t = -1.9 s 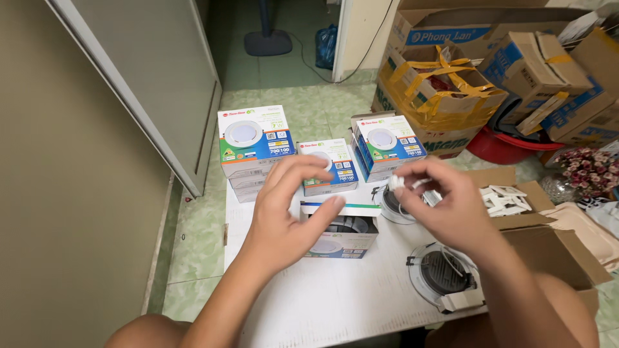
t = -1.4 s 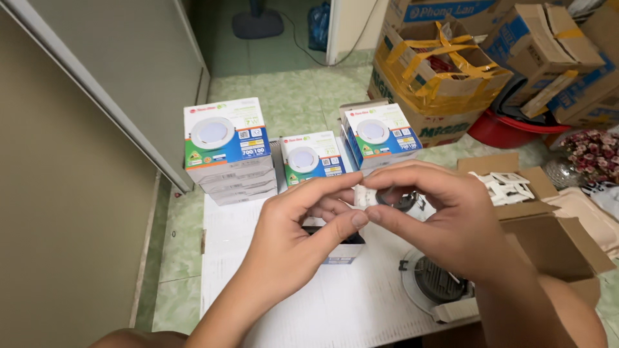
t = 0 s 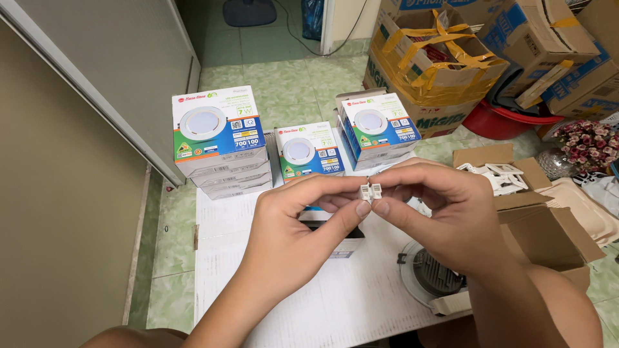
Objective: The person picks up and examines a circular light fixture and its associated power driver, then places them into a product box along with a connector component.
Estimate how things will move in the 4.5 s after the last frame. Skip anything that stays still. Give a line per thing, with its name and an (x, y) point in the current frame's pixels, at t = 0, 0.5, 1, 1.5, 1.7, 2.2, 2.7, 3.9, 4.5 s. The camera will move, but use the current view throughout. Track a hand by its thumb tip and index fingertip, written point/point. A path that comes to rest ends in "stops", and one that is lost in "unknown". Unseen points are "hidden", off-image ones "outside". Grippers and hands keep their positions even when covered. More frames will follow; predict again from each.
right hand: (377, 207)/(376, 182) (381, 205)/(372, 178) (378, 210)/(375, 181) (376, 209)/(371, 197) (376, 208)/(372, 195) (377, 210)/(377, 187) (381, 204)/(373, 199) (372, 214)/(372, 181) (371, 212)/(375, 181)

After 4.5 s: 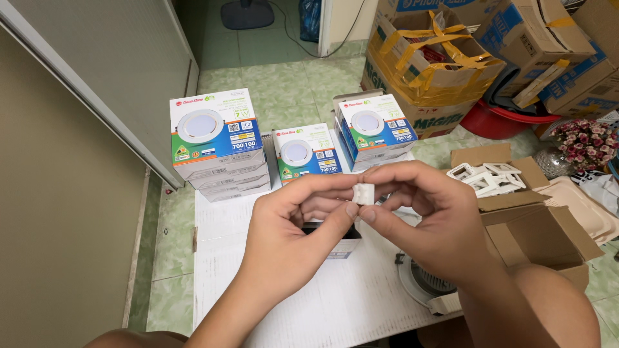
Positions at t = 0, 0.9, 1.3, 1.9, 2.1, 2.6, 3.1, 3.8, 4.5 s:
small white wire connector: (364, 194) (364, 198) (364, 198) (364, 200) (366, 201) (362, 200) (359, 202) (368, 212) (350, 247)
blue, green and white downlight box: (337, 245) (337, 245) (337, 245) (337, 245) (337, 245) (337, 245) (337, 245) (337, 245) (311, 239)
left hand: (355, 208)/(356, 181) (356, 207)/(356, 190) (359, 211)/(355, 187) (357, 209)/(350, 201) (354, 209)/(353, 203) (363, 215)/(348, 193) (366, 217)/(347, 194) (307, 237)/(320, 191) (286, 221)/(316, 213)
right hand: (366, 213)/(369, 182) (359, 213)/(368, 187) (357, 211)/(364, 183) (357, 215)/(365, 188) (358, 216)/(368, 187) (356, 215)/(362, 188) (356, 212)/(357, 189) (366, 227)/(367, 199) (362, 254)/(340, 239)

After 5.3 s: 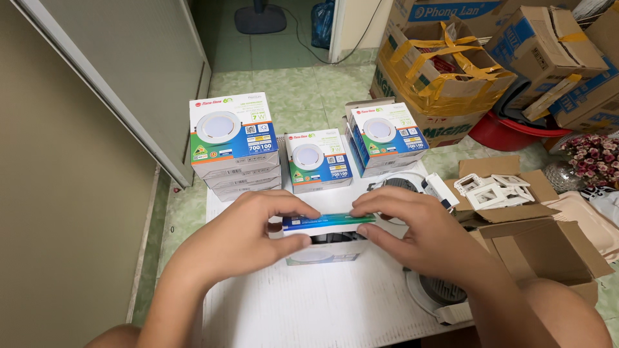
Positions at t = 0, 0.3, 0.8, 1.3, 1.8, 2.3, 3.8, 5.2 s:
blue, green and white downlight box: (327, 240) (327, 238) (326, 239) (326, 238) (326, 230) (335, 155) (321, 149) (314, 144)
left hand: (304, 240)/(320, 221) (303, 247)/(310, 231) (308, 239)/(313, 236) (307, 267)/(299, 216) (316, 231)/(321, 187) (286, 171)/(279, 142) (286, 186)/(283, 162) (420, 326)/(432, 303)
right hand: (359, 231)/(350, 217) (359, 238)/(357, 232) (361, 243)/(354, 238) (360, 252)/(352, 216) (350, 260)/(343, 225) (355, 153)/(357, 152) (349, 170)/(337, 153) (478, 301)/(470, 278)

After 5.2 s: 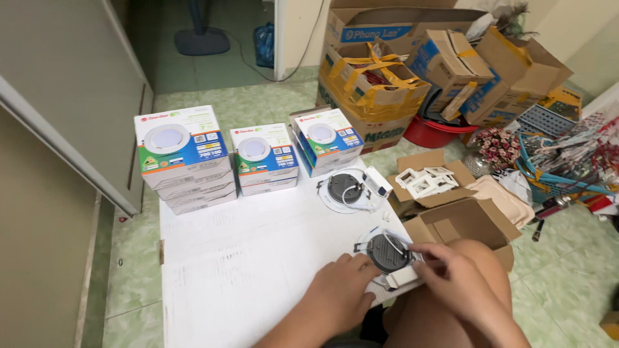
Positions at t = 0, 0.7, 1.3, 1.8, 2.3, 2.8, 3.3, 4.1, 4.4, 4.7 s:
round white downlight fixture: (387, 253) (384, 257) (387, 204) (322, 179) (298, 175) (303, 158) (304, 156) (300, 162) (306, 165) (306, 165)
white power driver with cable: (402, 277) (405, 302) (359, 274) (321, 256) (314, 247) (311, 211) (300, 192) hidden hidden hidden
left hand: (372, 296)/(379, 274) (387, 328)/(379, 320) (325, 294)/(324, 289) (267, 211)/(281, 183) (260, 177)/(266, 172) (271, 180)/(264, 157) (270, 182)/(271, 171) (266, 185)/(259, 172) (269, 185)/(270, 159) (279, 195)/(267, 166)
right hand: (415, 266)/(407, 248) (403, 276)/(376, 236) (417, 208)/(380, 188) (371, 154)/(320, 147) (347, 154)/(314, 158) (343, 175)/(344, 148) (340, 180)/(349, 159) (346, 184)/(346, 152) (343, 178)/(345, 159) (337, 178)/(335, 157)

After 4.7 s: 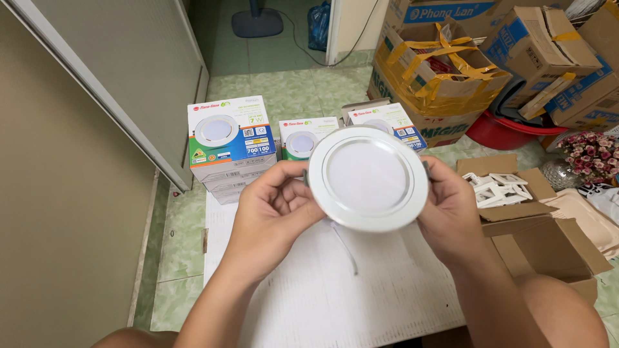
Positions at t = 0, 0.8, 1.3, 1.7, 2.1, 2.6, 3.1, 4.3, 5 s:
round white downlight fixture: (368, 179) (362, 169) (370, 178) (373, 181) (368, 191) (370, 214) (379, 188) (388, 227) (384, 176)
white power driver with cable: hidden (356, 281) (335, 241) (332, 243) (328, 246) (331, 243) (334, 239) (422, 312) (360, 292)
left hand: (329, 205)/(319, 169) (321, 181)/(323, 196) (323, 190)/(321, 170) (324, 198)/(321, 171) (340, 207)/(330, 175) (368, 230)/(363, 197) (334, 206)/(327, 176) (391, 237)/(375, 189) (336, 195)/(330, 170)
right hand: (397, 188)/(397, 163) (414, 177)/(398, 195) (413, 187)/(405, 167) (406, 190)/(409, 164) (372, 206)/(372, 178) (348, 221)/(351, 198) (382, 214)/(396, 159) (406, 247)/(414, 218) (428, 193)/(423, 150)

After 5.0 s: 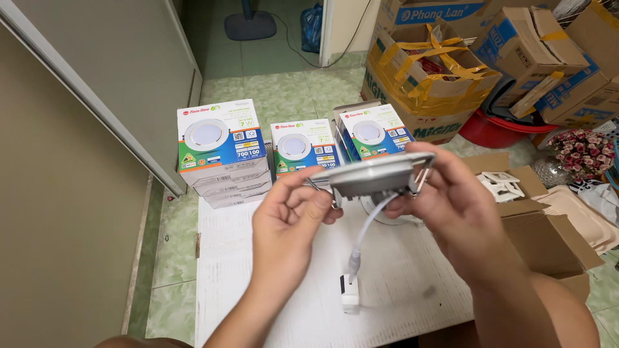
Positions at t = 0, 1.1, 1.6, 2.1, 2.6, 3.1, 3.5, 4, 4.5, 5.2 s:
round white downlight fixture: (372, 177) (355, 175) (360, 176) (360, 172) (355, 183) (360, 186) (358, 174) (361, 176) (357, 174) (359, 167)
white power driver with cable: (350, 293) (332, 256) (328, 254) (331, 260) (332, 270) (323, 271) (311, 251) (323, 252) (324, 242) (334, 247)
left hand: (325, 196)/(319, 171) (334, 198)/(317, 186) (334, 204)/(316, 166) (338, 210)/(312, 167) (321, 191)/(302, 154) (310, 192)/(316, 170) (305, 186)/(312, 180) (306, 187)/(312, 189) (316, 190)/(307, 154) (332, 201)/(328, 179)
right hand: (415, 192)/(410, 150) (390, 197)/(389, 172) (389, 209)/(402, 161) (392, 209)/(402, 164) (396, 194)/(401, 151) (413, 183)/(395, 165) (415, 177)/(389, 174) (419, 175)/(389, 180) (400, 194)/(400, 150) (396, 187)/(384, 191)

